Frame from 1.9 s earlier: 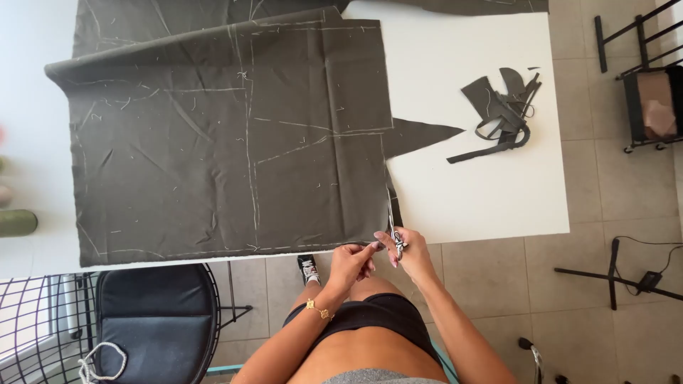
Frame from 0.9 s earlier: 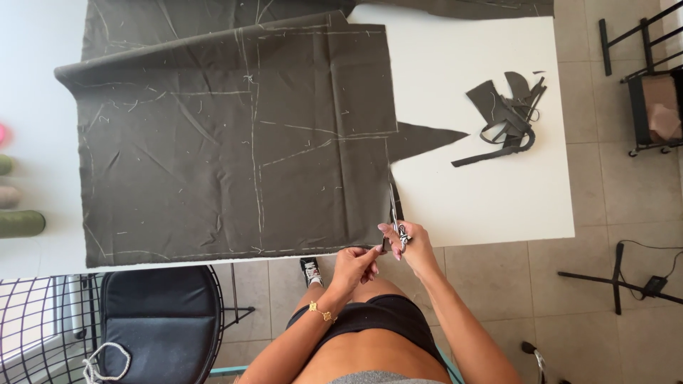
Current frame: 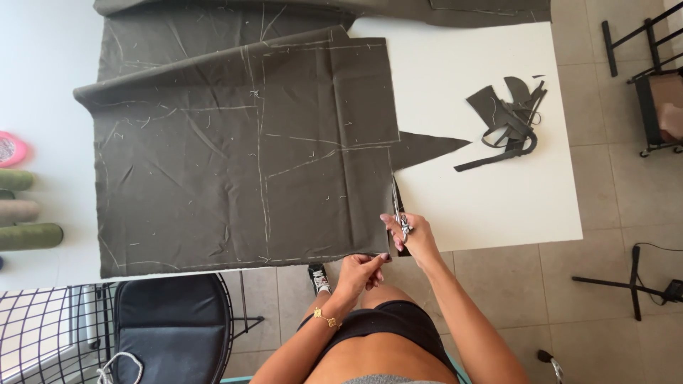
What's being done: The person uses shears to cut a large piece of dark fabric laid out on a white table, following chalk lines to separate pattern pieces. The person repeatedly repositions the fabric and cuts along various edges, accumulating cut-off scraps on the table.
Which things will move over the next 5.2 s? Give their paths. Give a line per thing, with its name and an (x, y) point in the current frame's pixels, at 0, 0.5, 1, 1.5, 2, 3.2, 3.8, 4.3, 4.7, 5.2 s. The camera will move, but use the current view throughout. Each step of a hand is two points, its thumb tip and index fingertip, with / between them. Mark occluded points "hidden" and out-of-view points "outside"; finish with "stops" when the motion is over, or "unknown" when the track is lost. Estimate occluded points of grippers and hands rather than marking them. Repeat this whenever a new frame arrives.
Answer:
metal shears: (400, 217) (397, 209) (396, 203) (395, 196) (392, 184) (417, 218) (446, 195) (443, 153) (417, 140) (417, 139)
large chalk-marked dark fabric: (238, 156) (238, 156) (235, 154) (236, 147) (236, 144) (231, 157) (216, 149) (234, 160) stops
left hand: (387, 255)/(386, 267) (387, 255)/(384, 269) (386, 255)/(380, 270) (385, 254)/(378, 275) (384, 254)/(385, 268) (341, 245)/(346, 251) (389, 220)/(373, 189) (375, 185)/(373, 170) (382, 180)/(382, 168) (383, 182)/(383, 163)
right hand: (383, 216)/(390, 231) (379, 208)/(386, 223) (380, 202)/(386, 218) (378, 195)/(381, 211) (371, 183)/(396, 208) (401, 223)/(399, 222) (435, 209)/(428, 198) (444, 169)/(435, 168) (417, 155)/(414, 158) (421, 156)/(417, 153)

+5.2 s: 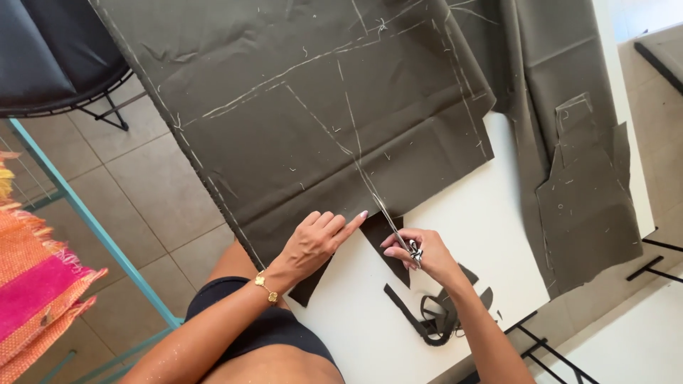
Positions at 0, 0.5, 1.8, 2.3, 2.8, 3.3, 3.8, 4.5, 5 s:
metal shears: (401, 240) (405, 244) (394, 222) (393, 214) (389, 207) (388, 203) (389, 192) (392, 167) (387, 167)
right hand: (385, 254)/(386, 246) (390, 257)/(393, 255) (376, 232)/(381, 232) (375, 227)/(383, 231) (370, 217)/(390, 225) (370, 213)/(390, 220) (375, 204)/(384, 209) (384, 197)/(388, 187) (377, 194)/(382, 187)

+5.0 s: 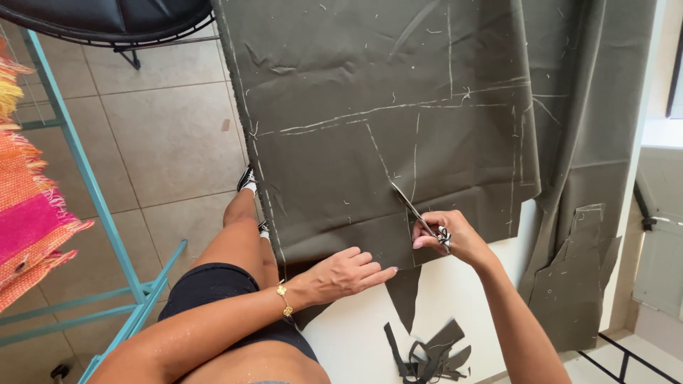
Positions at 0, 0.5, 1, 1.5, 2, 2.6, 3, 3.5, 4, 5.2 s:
metal shears: (427, 225) (422, 224) (415, 216) (412, 205) (407, 197) (404, 188) (401, 183) (396, 170) (395, 170) (226, 232)
left hand: (372, 272)/(394, 269) (373, 273)/(391, 270) (375, 275)/(389, 270) (375, 277)/(389, 272) (372, 273)/(389, 274) (374, 271)/(389, 273) (374, 272)/(389, 275) (374, 271)/(391, 276) (376, 273)/(389, 275) (234, 109)/(222, 115)
right hand: (411, 247)/(416, 241) (407, 242)/(412, 237) (398, 232)/(416, 235) (396, 220)/(414, 223) (389, 210)/(423, 210) (387, 199)/(418, 202) (382, 194)/(417, 199) (377, 180)/(405, 185) (374, 180)/(407, 187) (203, 219)/(210, 222)

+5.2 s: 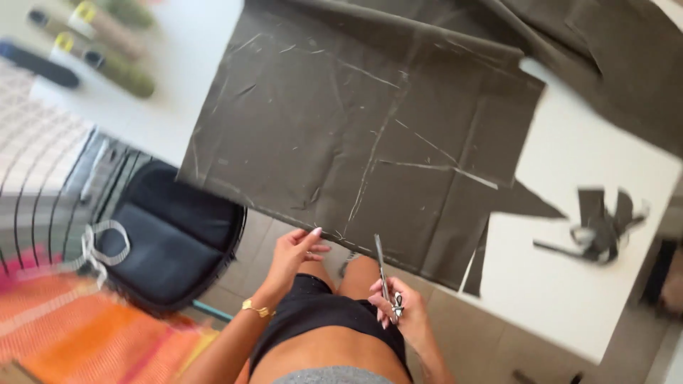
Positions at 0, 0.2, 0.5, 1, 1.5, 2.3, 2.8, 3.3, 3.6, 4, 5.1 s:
metal shears: (386, 290) (370, 300) (345, 294) (330, 270) (329, 274) (334, 267) (338, 260) (341, 250) (345, 243) (346, 236) (358, 215)
large chalk-marked dark fabric: (357, 117) (359, 114) (353, 111) (354, 107) (356, 108) (357, 107) (358, 109) (353, 105) stops
left hand: (320, 232)/(318, 241) (333, 226)/(336, 244) (336, 231)/(330, 250) (334, 237)/(326, 246) (334, 238)/(328, 248) (334, 237)/(330, 243) (333, 239)/(329, 243) (330, 237)/(325, 244) (328, 237)/(322, 246) (327, 237)/(320, 246) (332, 236)/(323, 251)
right hand: (370, 297)/(374, 294) (352, 303)/(356, 305) (330, 295)/(332, 299) (312, 270)/(316, 273) (310, 269)/(312, 283) (314, 259)/(319, 274) (319, 252)/(322, 267) (322, 243)/(325, 260) (328, 238)/(331, 254) (330, 228)/(330, 247) (338, 205)/(351, 239)

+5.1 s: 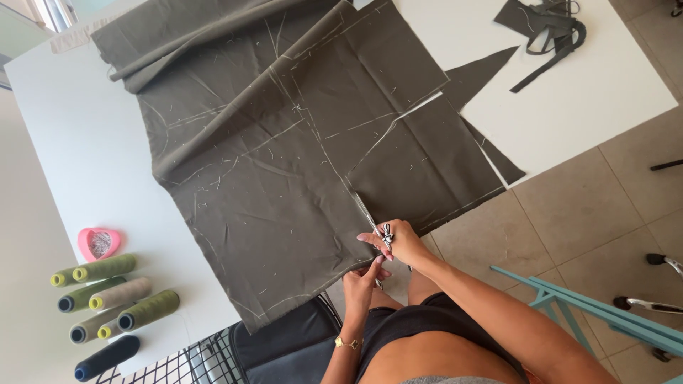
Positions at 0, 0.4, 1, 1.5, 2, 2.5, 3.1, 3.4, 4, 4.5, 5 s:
metal shears: (377, 228) (372, 220) (365, 209) (364, 207) (423, 210) (491, 174) (496, 112) (533, 104) (510, 142) (535, 139) (531, 144)
small dark fabric panel: hidden hidden (424, 177) (424, 177) (424, 177) (425, 175) (460, 161) (444, 168) (404, 129) (410, 138) (417, 135)
narrow triangular fabric scrap: (504, 164) (504, 164) (504, 164) (504, 164) (504, 164) (513, 160) (523, 83) stops
left hand: (380, 257)/(387, 273) (381, 258)/(387, 270) (381, 258)/(388, 265) (382, 259)/(388, 264) (388, 259)/(396, 257) (414, 231)/(395, 202) (434, 179)/(402, 163) (430, 161)/(394, 135) (383, 162)/(377, 163) (467, 168)/(462, 170) (481, 134)/(484, 141)
right hand: (358, 237)/(391, 249) (352, 230)/(387, 240) (345, 218)/(381, 230) (345, 216)/(381, 226) (407, 217)/(413, 204) (485, 187)/(492, 154) (490, 127)/(493, 105) (520, 117)/(524, 96) (495, 158)/(489, 129) (543, 161)/(526, 151) (525, 161)/(532, 161)

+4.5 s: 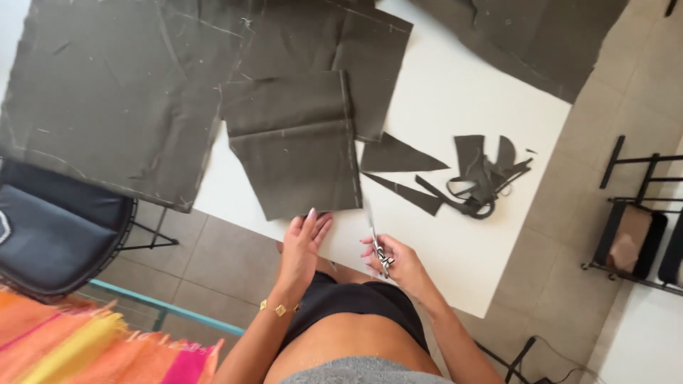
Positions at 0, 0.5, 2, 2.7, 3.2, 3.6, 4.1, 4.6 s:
metal shears: (377, 243) (371, 244) (371, 245) (374, 243) (400, 254) (329, 196) (358, 242) (416, 231)
small dark fabric panel: (296, 144) (298, 146) (302, 148) (305, 159) (295, 175) (255, 188) (287, 176) (351, 174)
left hand: (313, 212)/(315, 210) (346, 199)/(348, 207) (363, 204)/(359, 209) (374, 219)/(360, 223) (326, 228)/(321, 236) (246, 240)/(245, 229) (230, 182)/(220, 172) (290, 157)/(296, 123)
right hand: (361, 263)/(365, 244) (352, 249)/(360, 255) (349, 248)/(364, 260) (352, 248)/(368, 261) (376, 260)/(380, 261) (333, 203)/(321, 181) (347, 249)/(349, 243) (389, 218)/(399, 217)

